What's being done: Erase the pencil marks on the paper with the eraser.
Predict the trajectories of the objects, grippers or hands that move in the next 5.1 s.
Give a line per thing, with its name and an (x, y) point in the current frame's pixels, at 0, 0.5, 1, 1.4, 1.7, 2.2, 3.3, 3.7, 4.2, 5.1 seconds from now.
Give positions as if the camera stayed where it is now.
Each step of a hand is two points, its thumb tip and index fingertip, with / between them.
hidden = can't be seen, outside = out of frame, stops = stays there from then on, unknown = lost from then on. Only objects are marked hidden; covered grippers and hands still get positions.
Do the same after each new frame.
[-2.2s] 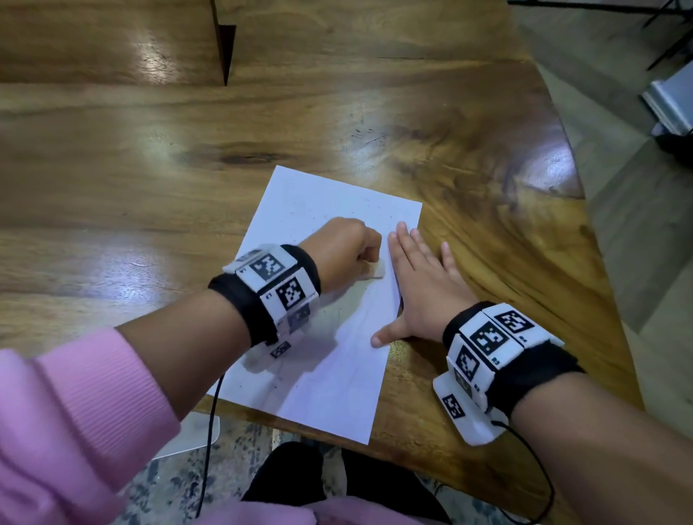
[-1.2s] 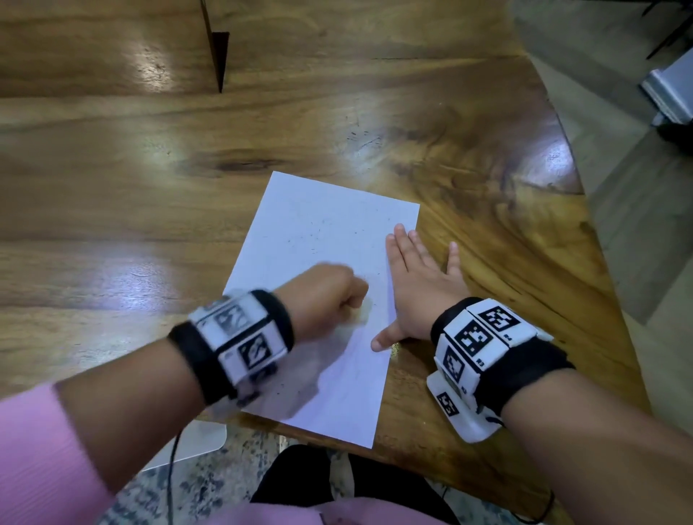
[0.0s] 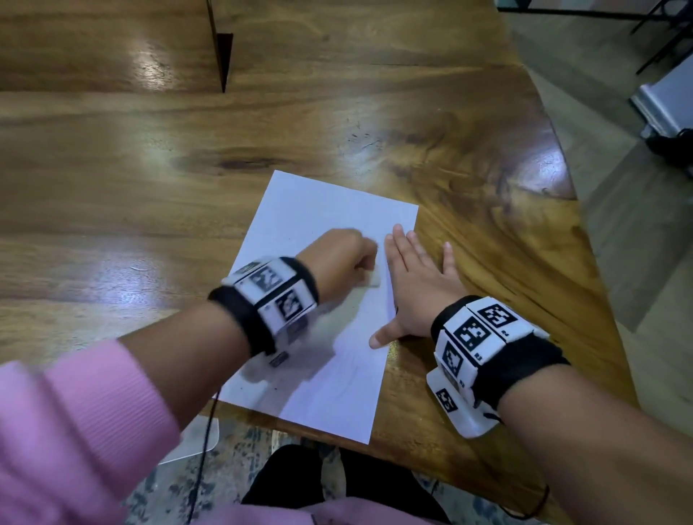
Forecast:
small white eraser: (368, 278) (369, 283) (354, 328) (339, 327) (342, 294) (332, 286) (336, 309) (345, 332) (368, 335) (361, 379)
left hand: (370, 275)/(364, 271) (367, 277)/(367, 275) (348, 327)/(345, 325) (337, 321)/(330, 322) (342, 289)/(337, 289) (335, 286)/(330, 280) (335, 300)/(332, 301) (350, 328)/(341, 323) (365, 326)/(365, 332) (357, 368)/(357, 372)
right hand: (365, 347)/(390, 233) (365, 347)/(390, 234) (364, 347)/(390, 234) (365, 347)/(391, 234) (364, 348)/(391, 234) (350, 353)/(366, 244) (350, 357)/(366, 244) (364, 360)/(371, 244) (372, 376)/(383, 252) (369, 374)/(383, 252)

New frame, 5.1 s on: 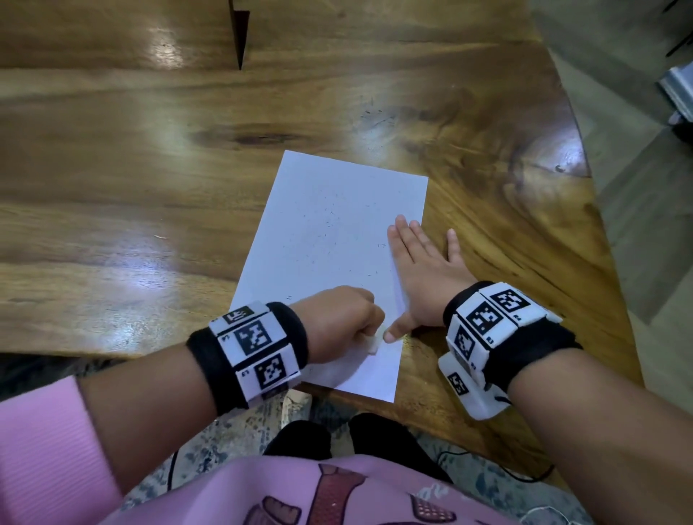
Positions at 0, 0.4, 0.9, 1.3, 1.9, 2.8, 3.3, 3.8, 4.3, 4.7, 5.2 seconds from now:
white sheet of paper: (332, 271) (345, 258) (344, 242) stops
small white eraser: (369, 343) (381, 321) (386, 278) (383, 302) (364, 312) (357, 300) (387, 269) (380, 274) (361, 281) (348, 305) (248, 219)
left hand: (366, 333)/(366, 337) (383, 320)/(381, 312) (387, 274)/(383, 274) (383, 294)/(380, 299) (365, 300)/(364, 300) (354, 297)/(352, 300) (387, 264)/(383, 263) (377, 268)/(377, 270) (359, 277)/(354, 280) (346, 293)/(342, 302) (254, 219)/(251, 219)
right hand: (377, 340)/(393, 225) (382, 349)/(395, 231) (384, 329)/(388, 213) (385, 330)/(389, 214) (386, 330)/(391, 215) (385, 330)/(390, 215) (385, 329)/(389, 213) (385, 329)/(388, 213) (385, 329)/(389, 214) (385, 330)/(389, 214) (390, 336)/(393, 224)

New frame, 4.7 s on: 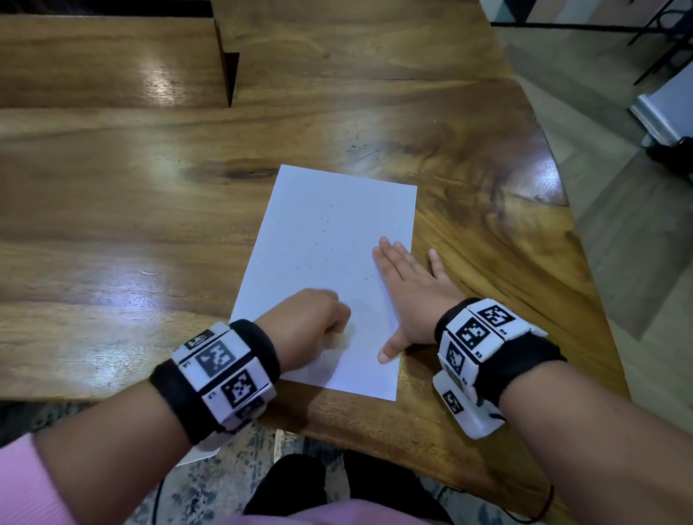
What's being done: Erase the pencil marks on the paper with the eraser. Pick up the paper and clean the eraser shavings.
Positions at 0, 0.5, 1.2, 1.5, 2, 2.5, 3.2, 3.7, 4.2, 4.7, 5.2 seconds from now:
white sheet of paper: (328, 276) (328, 276) (328, 276) (329, 278) (327, 284) (322, 294) (328, 342) (308, 363) (200, 413) outside outside
small white eraser: (337, 340) (236, 254) (220, 260) (220, 260) (220, 260) (220, 260) (220, 260) (220, 260) (220, 260) (220, 260) hidden
left hand: (334, 327)/(331, 337) (241, 254)/(239, 255) (259, 331)/(222, 332) (262, 337)/(225, 330) (243, 340)/(218, 319) (222, 337)/(203, 330) (229, 383)/(179, 408) (197, 403)/(177, 396) (74, 459)/(75, 453) outside outside
right hand: (375, 363)/(376, 246) (380, 370)/(380, 256) (367, 244)/(386, 247) (363, 236)/(377, 177) (375, 236)/(408, 185) (378, 243)/(405, 215) (421, 271)/(428, 269) (409, 289)/(415, 284) (319, 316)/(317, 309) (134, 386)/(125, 384) (102, 461)/(93, 469)

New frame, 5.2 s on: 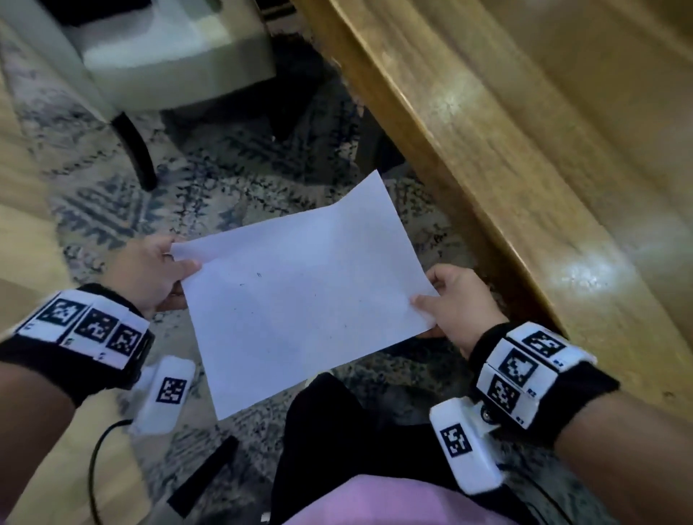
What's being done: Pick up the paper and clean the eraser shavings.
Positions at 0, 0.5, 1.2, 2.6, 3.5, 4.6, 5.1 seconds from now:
white sheet of paper: (303, 296) (281, 324) (300, 313) (304, 311) (309, 312) (307, 309) (395, 335)
left hand: (198, 256)/(198, 257) (206, 306)/(207, 308) (261, 293)/(267, 298) (261, 284)/(272, 284) stops
right hand: (411, 295)/(415, 297) (363, 316)/(365, 311) (287, 318)/(291, 292) (335, 293)/(340, 279) (327, 308)/(340, 310) (336, 315)/(338, 317) unknown

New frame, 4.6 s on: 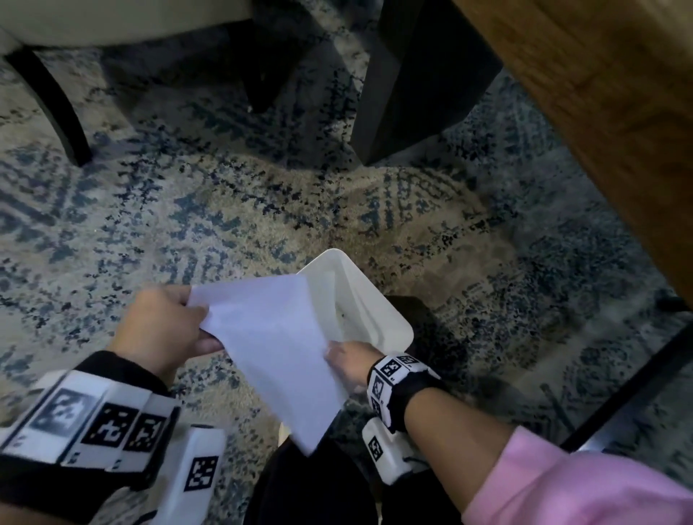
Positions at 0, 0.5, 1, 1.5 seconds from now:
white sheet of paper: (284, 344) (434, 407) outside outside

